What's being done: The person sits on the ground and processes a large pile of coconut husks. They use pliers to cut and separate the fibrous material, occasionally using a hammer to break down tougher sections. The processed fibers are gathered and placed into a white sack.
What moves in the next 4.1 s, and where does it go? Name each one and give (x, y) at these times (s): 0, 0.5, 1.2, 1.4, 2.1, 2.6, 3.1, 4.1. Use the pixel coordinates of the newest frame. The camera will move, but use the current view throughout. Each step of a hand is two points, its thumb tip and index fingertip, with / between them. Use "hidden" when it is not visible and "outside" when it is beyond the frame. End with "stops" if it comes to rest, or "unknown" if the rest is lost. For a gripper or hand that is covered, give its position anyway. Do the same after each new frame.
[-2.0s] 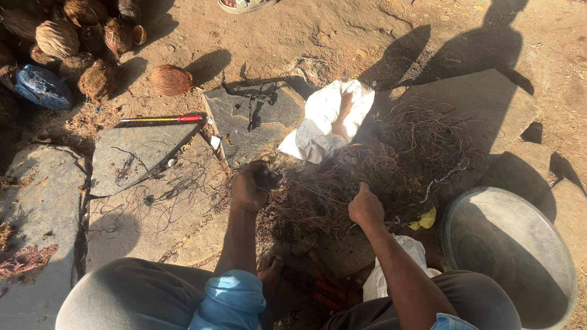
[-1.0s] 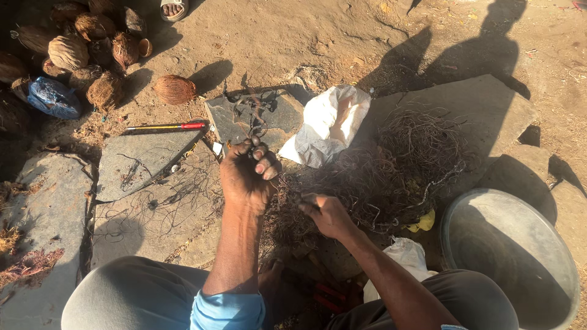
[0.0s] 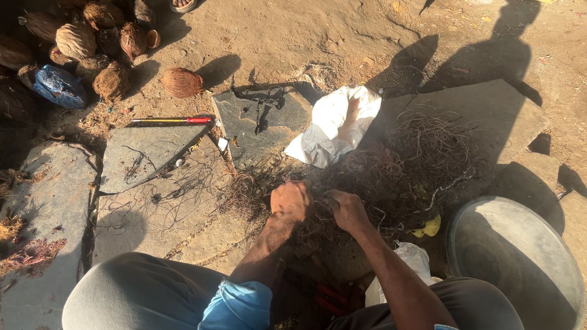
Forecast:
red-handled cutting pliers: (327, 295) (327, 295) (327, 295) (327, 295) (333, 291) (309, 236) (286, 221) (285, 221)
dark clump with wiry strands: hidden hidden hidden (253, 157) (269, 162) (271, 165) (263, 167) (249, 162)
left hand: (307, 183)/(302, 189) (313, 192)/(313, 200) (284, 173)/(286, 184) (265, 151)/(266, 160) (278, 161)/(280, 163) (277, 162)/(275, 165) (271, 164)/(267, 168) (257, 158)/(255, 162)
right hand: (328, 200)/(326, 194) (328, 199)/(327, 207) (320, 199)/(330, 184) (306, 280)/(310, 269) (320, 278)/(327, 276) (307, 246)/(311, 241) (292, 236)/(294, 230) (291, 236)/(296, 232)

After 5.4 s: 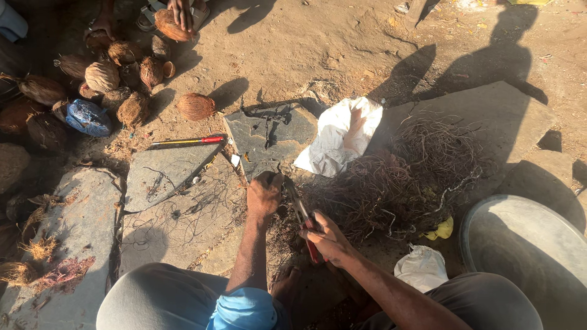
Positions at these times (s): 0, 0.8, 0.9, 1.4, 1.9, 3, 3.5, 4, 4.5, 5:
red-handled cutting pliers: (304, 220) (305, 225) (307, 224) (311, 222) (308, 227) (312, 216) (314, 214) (335, 216) (418, 187) (445, 195)
large tangle of brown wiry fibers: (344, 199) (344, 199) (344, 199) (347, 197) (354, 199) (354, 199) (350, 200) (356, 201) (342, 202) (342, 202)
dark clump with wiry strands: (274, 178) (273, 184) (273, 183) (279, 178) (280, 178) (286, 172) (282, 181) (260, 166) (241, 153) (249, 138)
left hand: (281, 173)/(280, 179) (277, 177)/(276, 176) (276, 177)/(273, 176) (286, 172)/(288, 176) (280, 174)/(283, 179) (286, 174)/(291, 174) (289, 177)/(291, 183) (257, 191)/(263, 199) (236, 153)/(244, 151) (258, 143)/(246, 138)
right hand: (302, 231)/(302, 220) (301, 240)/(312, 230) (302, 234)/(309, 225) (307, 230)/(303, 221) (303, 232)/(305, 238) (315, 232)/(318, 233) (311, 225)/(311, 223) (328, 229)/(325, 231) (404, 209)/(397, 195) (432, 215)/(426, 205)

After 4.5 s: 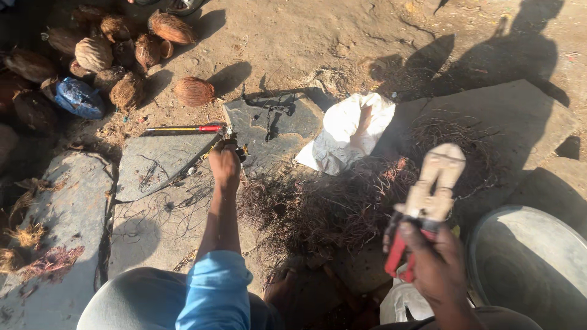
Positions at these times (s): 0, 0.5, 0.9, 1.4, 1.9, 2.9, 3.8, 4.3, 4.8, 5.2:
red-handled cutting pliers: (425, 209) (452, 218) (426, 220) (412, 239) (411, 252) (374, 239) outside stops
dark clump with wiry strands: (235, 148) (244, 133) (251, 122) (264, 129) (277, 136) stops
left hand: (229, 149)/(239, 146) (254, 137)/(242, 131) (247, 125)/(249, 118) (260, 110)/(259, 106) (256, 121)/(259, 116) (260, 118)/(256, 109) (296, 246)/(303, 204) (284, 208)/(286, 207) (327, 223)/(323, 208) (326, 221)/(326, 217)
right hand: (406, 230)/(399, 211) (436, 234)/(430, 222) (413, 237)/(408, 225) (399, 255)/(397, 244) (397, 274)/(399, 266) (369, 254)/(371, 253) (322, 318)/(330, 316) (343, 215)/(351, 224) (338, 217)/(336, 216) (337, 222)/(335, 220)

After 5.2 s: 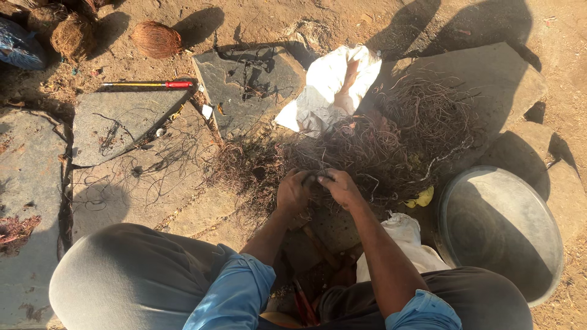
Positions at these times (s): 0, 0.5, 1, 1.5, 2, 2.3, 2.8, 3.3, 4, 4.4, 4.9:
large tangle of brown wiry fibers: (321, 165) (320, 165) (317, 164) (321, 164) (320, 167) (319, 166) (317, 165) (314, 167) (313, 170) stops
small black scrap piece: hidden hidden hidden hidden hidden (240, 159) (237, 141) (249, 145) (297, 147) stops
left hand: (311, 177)/(310, 173) (312, 187)/(308, 181) (255, 170)/(252, 168) (292, 167)/(293, 162) (259, 154)/(258, 153) (237, 145)/(233, 145) (223, 128)/(231, 116) (223, 123)/(247, 119) (284, 151)/(290, 133) stops
right hand: (319, 178)/(317, 177) (317, 178)/(318, 174) (328, 203)/(319, 192) (336, 200)/(328, 199) (346, 200)/(333, 196) (348, 201)/(337, 201) (334, 202)/(330, 192) (330, 177)/(327, 169) (312, 148)/(310, 142) stops

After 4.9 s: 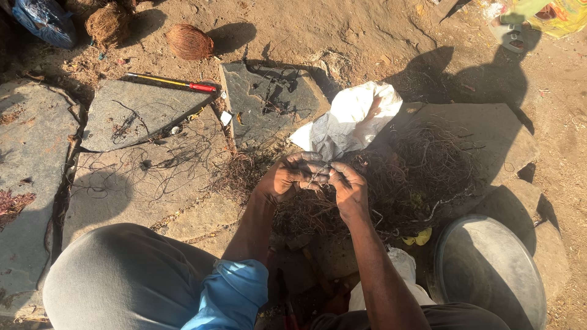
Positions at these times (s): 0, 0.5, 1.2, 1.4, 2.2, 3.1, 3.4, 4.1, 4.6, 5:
small black scrap piece: (319, 171) (293, 157) (251, 137) (240, 144) hidden hidden hidden hidden hidden hidden
left hand: (306, 175)/(314, 157) (298, 159)/(303, 155) (241, 123)/(245, 122) (227, 126)/(231, 125) (252, 136)/(243, 125) (300, 167)/(303, 167) (303, 179)/(304, 178) (310, 164)/(310, 157) (134, 43)/(130, 43) (229, 39)/(239, 34)
right hand: (331, 172)/(329, 165) (351, 163)/(350, 159) (331, 180)/(329, 172) (327, 180)/(329, 169) (324, 174)/(321, 176) (332, 173)/(339, 164) (317, 179)/(321, 174) (299, 188)/(301, 173) (317, 210)/(324, 220) (316, 208)/(326, 204)

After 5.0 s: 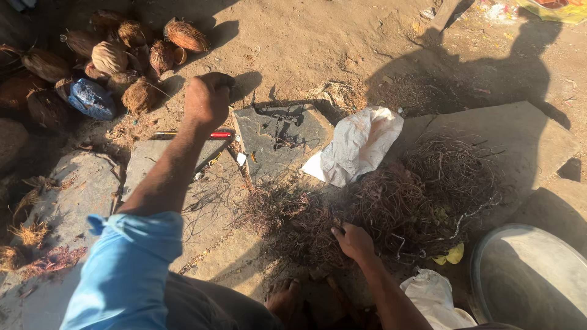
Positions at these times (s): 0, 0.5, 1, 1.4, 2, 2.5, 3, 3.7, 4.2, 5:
wooden-handled hammer: (339, 295) (339, 295) (339, 295) (339, 295) (339, 295) (339, 295) hidden hidden (344, 299) (335, 241)
large tangle of brown wiry fibers: (339, 213) (342, 212) (345, 213) (337, 226) (337, 241) (330, 216) (326, 217) (331, 213) (341, 221) (336, 221)
left hand: (223, 88)/(232, 82) (246, 77)/(246, 77) (242, 80)/(238, 81) (224, 215)/(219, 200) (311, 236)/(310, 206) (248, 205)/(255, 207) (248, 211)/(240, 219) (321, 226)/(320, 223) (303, 216)/(302, 216) (310, 273)/(318, 250)
right hand: (334, 230)/(346, 224) (333, 234)/(344, 231) (333, 229)/(345, 223) (352, 202)/(346, 197) (336, 204)/(332, 199) (335, 255)/(336, 232) (351, 245)/(348, 234) (328, 227)/(330, 218) (349, 312)/(355, 296) (338, 264)/(348, 268)

